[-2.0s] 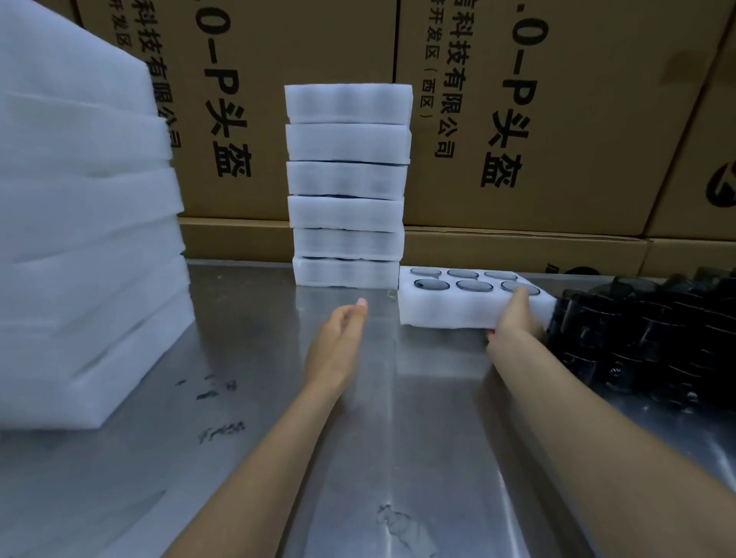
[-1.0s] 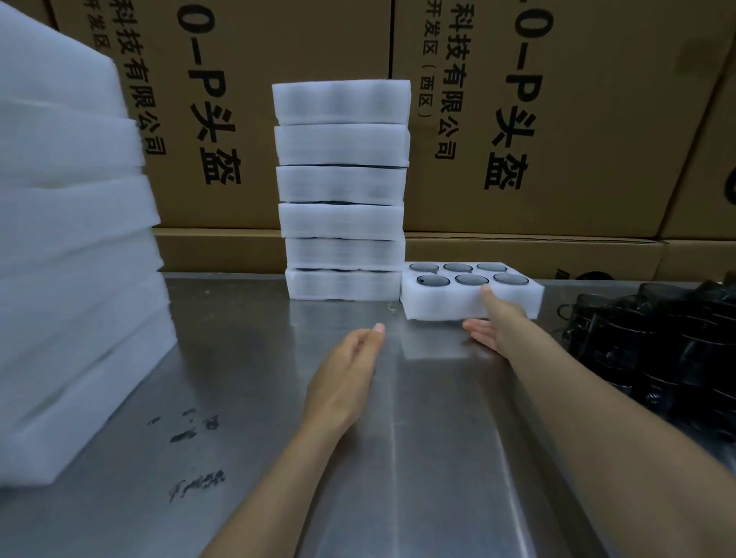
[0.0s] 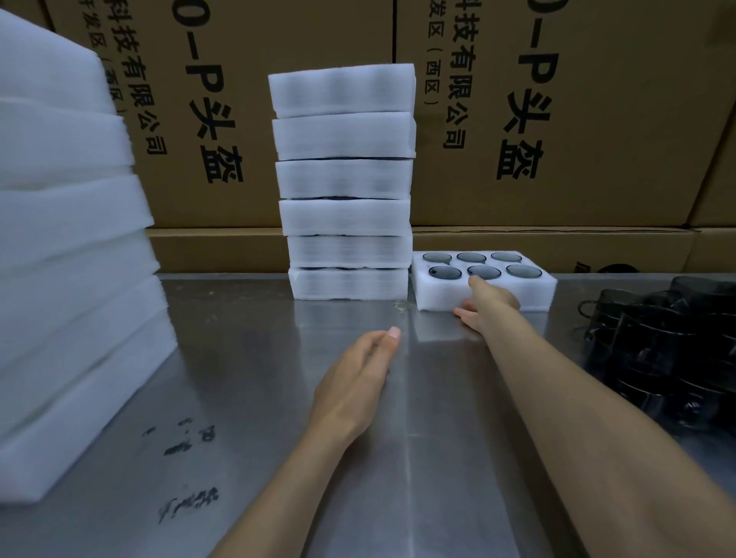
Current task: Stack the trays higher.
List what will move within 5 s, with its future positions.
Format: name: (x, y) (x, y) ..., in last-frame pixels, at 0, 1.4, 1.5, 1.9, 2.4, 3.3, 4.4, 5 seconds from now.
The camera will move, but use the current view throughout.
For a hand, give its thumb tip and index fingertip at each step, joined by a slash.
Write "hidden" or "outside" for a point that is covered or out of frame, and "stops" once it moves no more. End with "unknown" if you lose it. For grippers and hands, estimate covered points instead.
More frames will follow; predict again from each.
left hand: (393, 328)/(404, 346) (397, 324)/(406, 345) (398, 323)/(406, 344) (390, 384)/(392, 383) outside outside unknown
right hand: (466, 279)/(478, 295) (445, 303)/(428, 299) (444, 314)/(428, 315) (469, 399)/(446, 399) outside outside outside outside

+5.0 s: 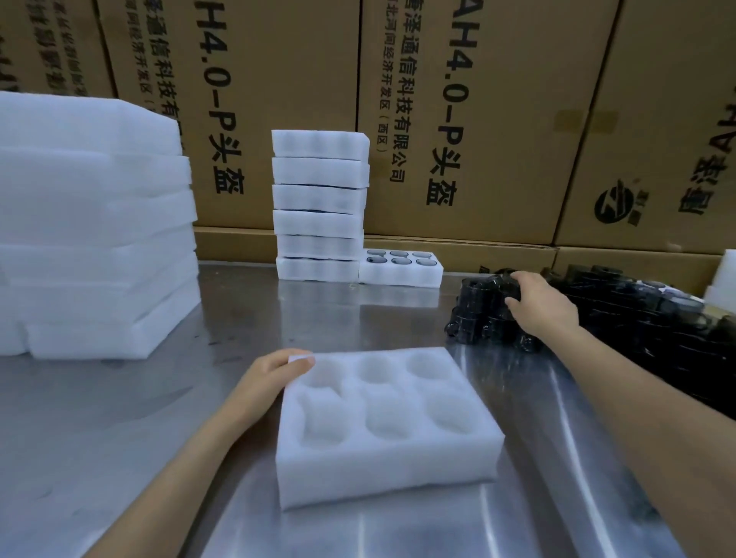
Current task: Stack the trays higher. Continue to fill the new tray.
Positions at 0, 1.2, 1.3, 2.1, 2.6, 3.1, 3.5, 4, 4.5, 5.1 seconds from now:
white six-pocket foam tray: (386, 420) (404, 408) (410, 401) (407, 414) (408, 412) stops
smoky glass mug: (506, 288) (372, 349) (370, 347) (367, 341) (358, 347) (356, 352) (360, 363) stops
left hand: (318, 362)/(322, 368) (325, 349)/(330, 355) (335, 340)/(339, 342) (344, 348)/(358, 343) (336, 347)/(357, 354) (333, 341)/(352, 301) (338, 372)/(353, 327) (340, 385)/(365, 353) (328, 343)/(335, 321) (326, 343)/(345, 344)
right hand: (509, 294)/(516, 273) (355, 316)/(370, 331) (353, 315)/(374, 333) (337, 333)/(357, 321) (327, 340)/(350, 327) (369, 338)/(355, 305) (381, 356)/(351, 326) (379, 369)/(348, 353) (401, 332)/(383, 320) (473, 299)/(482, 283)

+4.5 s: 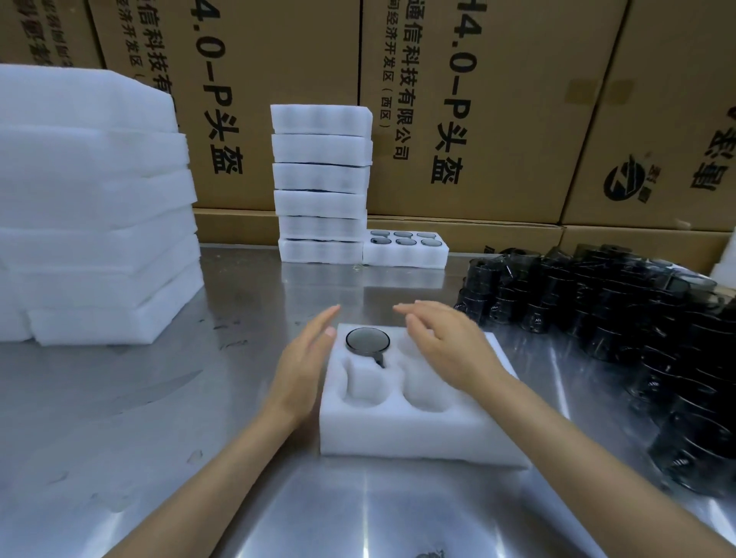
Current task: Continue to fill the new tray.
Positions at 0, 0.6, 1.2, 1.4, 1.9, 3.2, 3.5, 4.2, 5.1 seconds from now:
smoky glass mug: hidden (483, 271) (480, 274) (470, 264) (425, 327) (424, 333) (423, 335) (421, 345) (421, 344)
left hand: (337, 327)/(343, 304) (335, 327)/(353, 328) (339, 323)/(352, 326) (347, 328)/(349, 323) (346, 331)/(352, 321) (419, 346)/(412, 296) (412, 348)/(422, 301) (416, 377)/(429, 339) (331, 322)/(346, 322)
right hand: (411, 314)/(392, 303) (481, 280)/(490, 264) (483, 273)/(487, 278) (472, 262)/(473, 274) (433, 327)/(427, 332) (415, 329)/(420, 296) (437, 325)/(420, 293) (444, 357)/(412, 334) (517, 341)/(514, 322)

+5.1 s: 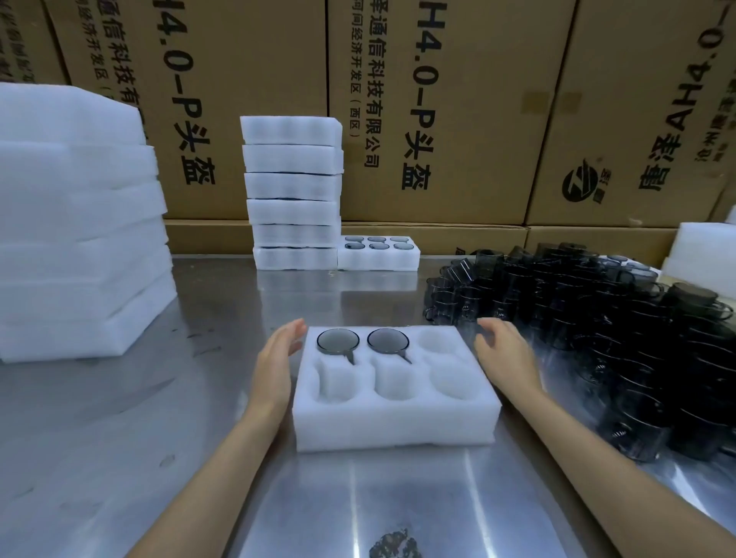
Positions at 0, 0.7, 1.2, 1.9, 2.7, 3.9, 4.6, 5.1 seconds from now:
smoky glass mug: hidden (450, 310) (457, 295) (437, 328) (436, 332) (442, 342) (435, 338) (435, 338)
left hand: (302, 323)/(316, 323) (307, 327)/(318, 321) (333, 347)/(324, 316) (322, 352)/(322, 315) (440, 349)/(433, 297) (448, 366)/(441, 326) (416, 344)/(422, 329) (414, 344)/(421, 330)
right hand: (481, 334)/(478, 317) (445, 306)/(453, 328) (452, 287)/(460, 298) (415, 329)/(433, 333) (447, 331)/(429, 304) (455, 333)/(426, 325) (444, 287)/(433, 280) (413, 299)/(443, 313)

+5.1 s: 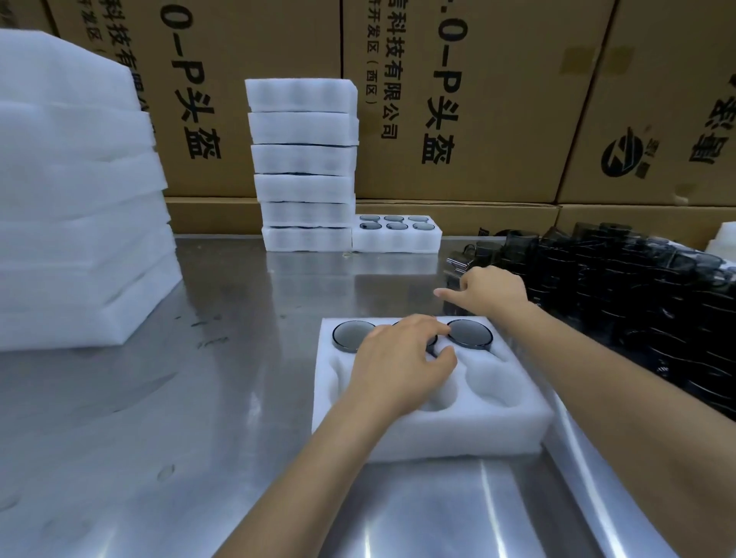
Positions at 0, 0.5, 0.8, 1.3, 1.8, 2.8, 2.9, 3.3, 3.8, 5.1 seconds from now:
smoky glass mug: (459, 295) (495, 299) (492, 366) (504, 369) (500, 381) stops
smoky glass mug: hidden hidden hidden hidden (524, 298) (507, 291) (503, 289) (499, 290) (506, 276) (434, 374)
left hand: (445, 341)/(452, 324) (434, 329)/(446, 318) (434, 329)/(448, 322) (455, 362)/(473, 333) (500, 437)/(493, 343) (363, 329)/(384, 326) (359, 332)/(382, 336) (365, 334)/(388, 341) (374, 338)/(395, 337) (453, 411)/(408, 301)
right hand: (437, 286)/(472, 302) (493, 296)/(498, 305) (505, 378)/(512, 388) (497, 384)/(490, 333) (512, 404)/(483, 339) (514, 287)/(510, 267) (510, 279)/(511, 260) (483, 299)/(491, 289) (511, 282)/(505, 282) (404, 391)/(411, 326)

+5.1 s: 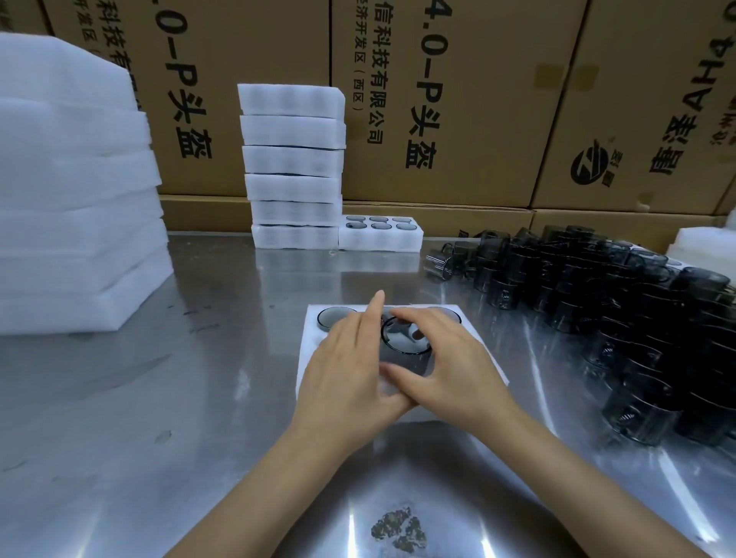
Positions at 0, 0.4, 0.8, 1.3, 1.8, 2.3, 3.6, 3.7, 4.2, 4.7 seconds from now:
smoky glass mug: (438, 265) (438, 265) (438, 265) (438, 265) (438, 265) (434, 265) (366, 308) (343, 333) (334, 347) (337, 344)
left hand: (422, 380)/(384, 284) (418, 383)/(379, 301) (405, 391)/(393, 349) (391, 376)/(382, 334) (336, 326)/(358, 314) (336, 327)/(355, 313) (291, 316)/(321, 303) (286, 317)/(317, 303) (305, 322)/(333, 309) (318, 350)/(326, 306)
right hand: (379, 363)/(386, 307) (380, 359)/(388, 303) (404, 369)/(386, 324) (430, 331)/(412, 307) (462, 285)/(465, 265) (439, 279)/(433, 255) (357, 337)/(360, 274) (339, 358)/(336, 294) (325, 368)/(319, 307) (334, 370)/(339, 292)

